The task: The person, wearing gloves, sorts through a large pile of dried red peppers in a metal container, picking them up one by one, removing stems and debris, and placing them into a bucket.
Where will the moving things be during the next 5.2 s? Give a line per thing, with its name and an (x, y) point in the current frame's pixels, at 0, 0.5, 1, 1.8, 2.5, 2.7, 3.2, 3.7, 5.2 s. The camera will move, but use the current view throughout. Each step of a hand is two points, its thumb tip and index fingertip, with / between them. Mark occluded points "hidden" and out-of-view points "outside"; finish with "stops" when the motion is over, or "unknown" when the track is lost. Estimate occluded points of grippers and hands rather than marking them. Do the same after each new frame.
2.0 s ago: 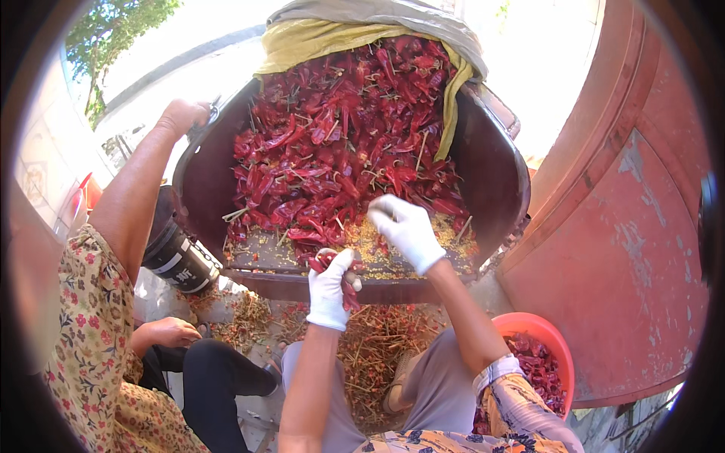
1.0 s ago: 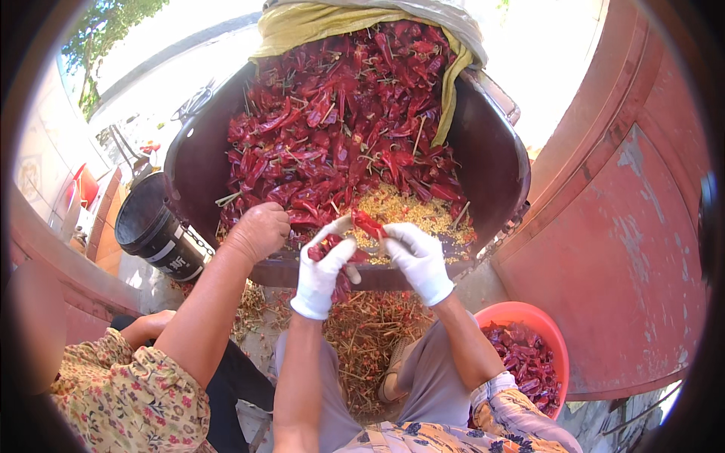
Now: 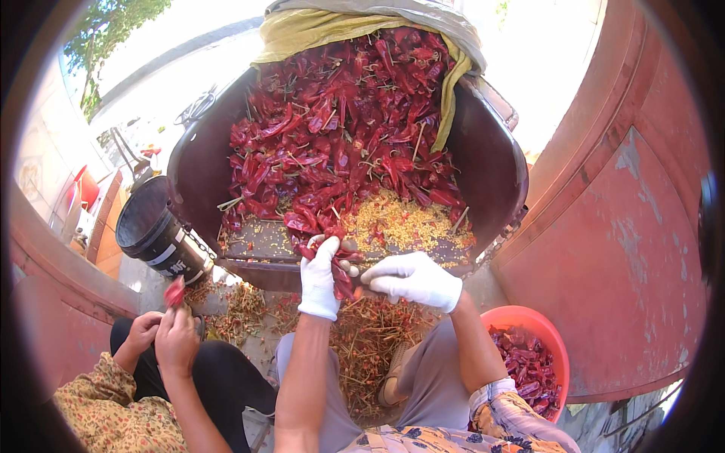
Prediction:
bunch of dried red peppers: (336, 263) (343, 258) (350, 262) (372, 273) (347, 266) (344, 262) (354, 247) (352, 260) (344, 255)
dried red pepper: hidden hidden (355, 227) (369, 251) hidden hidden hidden hidden hidden
left hand: (335, 235)/(337, 237) (347, 234)/(352, 237) (352, 232)/(361, 228) (392, 256)/(392, 255) (341, 236)/(342, 237) (344, 236)/(343, 233) (370, 233)/(360, 216) (359, 241)/(365, 241) (360, 244)/(358, 245)
right hand: (379, 267)/(369, 261) (364, 187)/(361, 174) (375, 254)/(366, 244) (390, 241)/(385, 236) (387, 216)/(386, 215) (367, 197)/(367, 183) (372, 214)/(368, 209) (377, 223)/(374, 225) (382, 242)/(383, 232)

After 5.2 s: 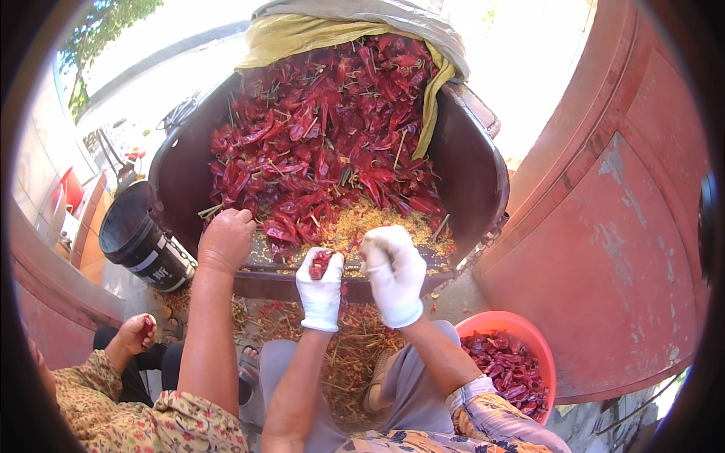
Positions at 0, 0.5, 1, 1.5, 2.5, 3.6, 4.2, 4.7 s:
bunch of dried red peppers: (322, 266) (333, 273) (330, 263) (331, 258) (327, 264) (329, 256) (340, 268) (335, 269)
dried red pepper: hidden (368, 186) (362, 197) (343, 235) hidden hidden hidden hidden
dried red pepper: hidden hidden hidden hidden hidden (356, 209) (354, 251) (351, 254)
left hand: (338, 254)/(336, 256) (338, 244)/(337, 241) (337, 242)/(336, 237) (345, 247)/(341, 239) (328, 246)/(331, 242) (349, 249)/(339, 237) (363, 264)/(354, 240) (361, 268)/(359, 255)
right hand: (359, 253)/(359, 243) (374, 192)/(383, 193) (372, 203)/(375, 201) (363, 234)/(359, 225) (379, 248)/(369, 252) (379, 222)/(381, 214) (369, 253)/(371, 246) (375, 244)/(369, 247)

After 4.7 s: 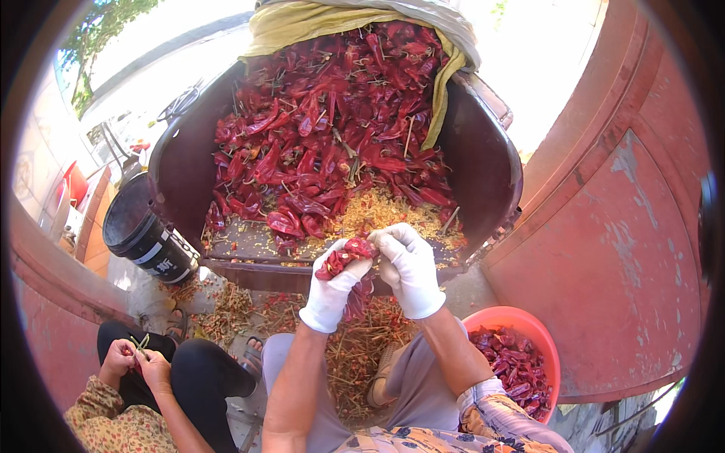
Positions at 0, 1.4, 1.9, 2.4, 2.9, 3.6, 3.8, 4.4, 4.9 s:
small dried pepper piece: hidden hidden (374, 243) (372, 244) (379, 254) (364, 248) (377, 252) (375, 266) (377, 265)
left hand: (368, 262)/(367, 248) (482, 391)/(487, 385) (377, 253)/(369, 221) (374, 253)/(375, 247) (377, 260)/(383, 264) (366, 254)/(371, 252) (372, 259)/(371, 250) (377, 268)/(375, 260) (379, 272)/(377, 262)
right hand: (384, 238)/(378, 240) (420, 209)/(426, 199) (391, 239)/(379, 227) (379, 238)/(379, 235) (393, 240)/(390, 242) (387, 282)/(387, 291) (396, 253)/(393, 248) (386, 263)/(384, 259) (391, 267)/(384, 259)

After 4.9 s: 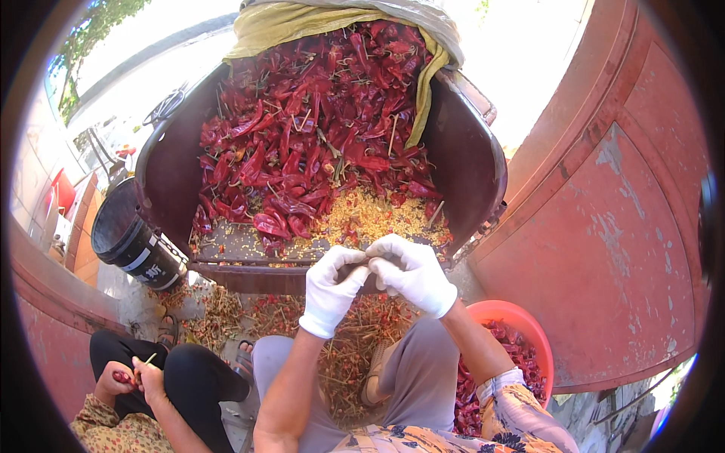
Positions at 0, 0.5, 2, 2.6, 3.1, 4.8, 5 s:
small dried pepper piece: (365, 263) (378, 271) (367, 264) (337, 261) hidden hidden hidden
dried red pepper: hidden hidden hidden hidden (366, 223) (327, 257) (325, 256)
left hand: (366, 269)/(364, 259) (378, 276)/(375, 266) (365, 270)/(362, 255) (328, 239)/(331, 234) (349, 238)/(343, 218) (351, 249)/(347, 258) (346, 244)/(353, 248)
right hand: (378, 263)/(371, 257) (389, 263)/(379, 263) (380, 262)/(373, 262) (418, 188)/(422, 184) (368, 225)/(364, 210) (426, 226)/(430, 217) (421, 222)/(424, 215)

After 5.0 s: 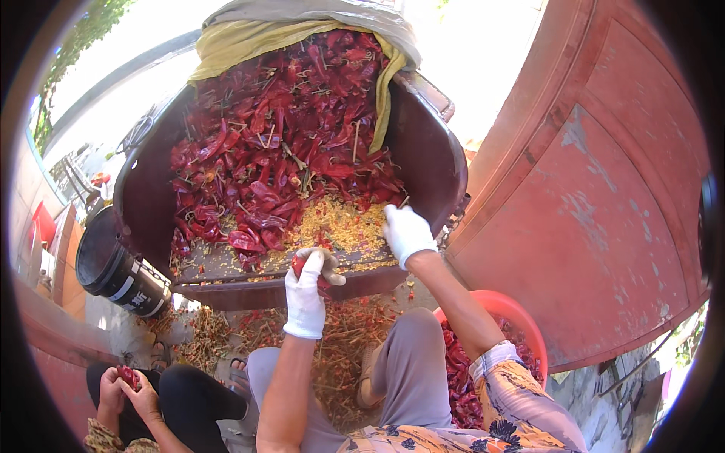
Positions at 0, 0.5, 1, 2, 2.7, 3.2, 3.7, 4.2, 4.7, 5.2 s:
bunch of dried red peppers: hidden (337, 275) (346, 282) (306, 272) (309, 273) (312, 269) (319, 268) (327, 273) (299, 267) (306, 263)
dried red pepper: hidden (339, 248) (352, 273) hidden hidden hidden hidden hidden hidden hidden
dried red pepper: hidden hidden hidden hidden (389, 176) (352, 213) (319, 259) (323, 265) hidden hidden
left hand: (316, 252)/(324, 256) (347, 263)/(333, 230) (363, 280)/(356, 265) (322, 265)/(314, 261) (312, 254)/(310, 253) (316, 249)/(316, 237) (336, 255)/(322, 240) (340, 263)/(338, 258) (318, 254)/(309, 253) (322, 252)/(311, 233)
right hand: (389, 223)/(392, 216) (358, 245)/(355, 242) (362, 271)/(368, 275) (390, 287)/(387, 284) (381, 187)/(391, 174) (349, 226)/(356, 198) (335, 255)/(332, 237) (358, 234)/(351, 236) (376, 210)/(375, 199) (352, 221)/(347, 211)

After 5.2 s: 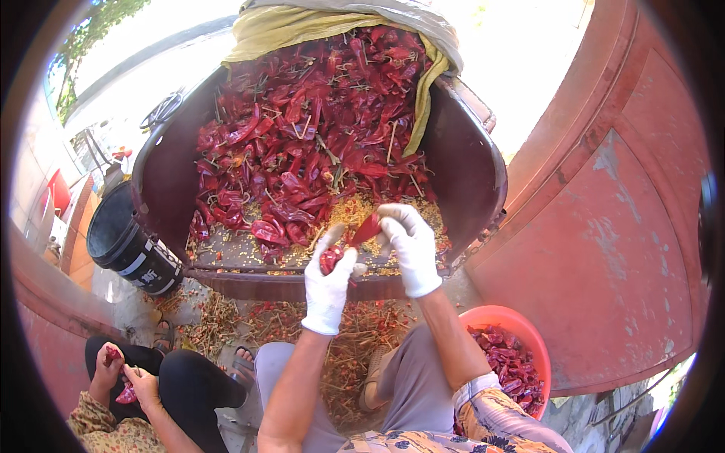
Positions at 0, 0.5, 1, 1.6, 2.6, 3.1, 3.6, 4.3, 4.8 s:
bunch of dried red peppers: (332, 260) (341, 267) (355, 277) (358, 284) (320, 260) (321, 258) (326, 264) (328, 265) (318, 266)
dried red pepper: (366, 230) (346, 259) (361, 271) (362, 279) hidden hidden hidden hidden hidden
left hand: (351, 252)/(341, 230) (359, 263)/(353, 251) (368, 275)/(364, 265) (359, 278)/(363, 265) (340, 252)/(333, 247) (335, 252)/(334, 249) (339, 252)/(337, 248) (337, 251)/(338, 244) (319, 245)/(324, 251)
right hand: (385, 223)/(381, 213) (366, 260)/(366, 248) (382, 249)/(381, 255) (373, 271)/(374, 283) (397, 208)/(406, 209) (402, 220)/(399, 213) (404, 219)/(405, 212) (402, 216)/(401, 212) (386, 221)/(383, 210)

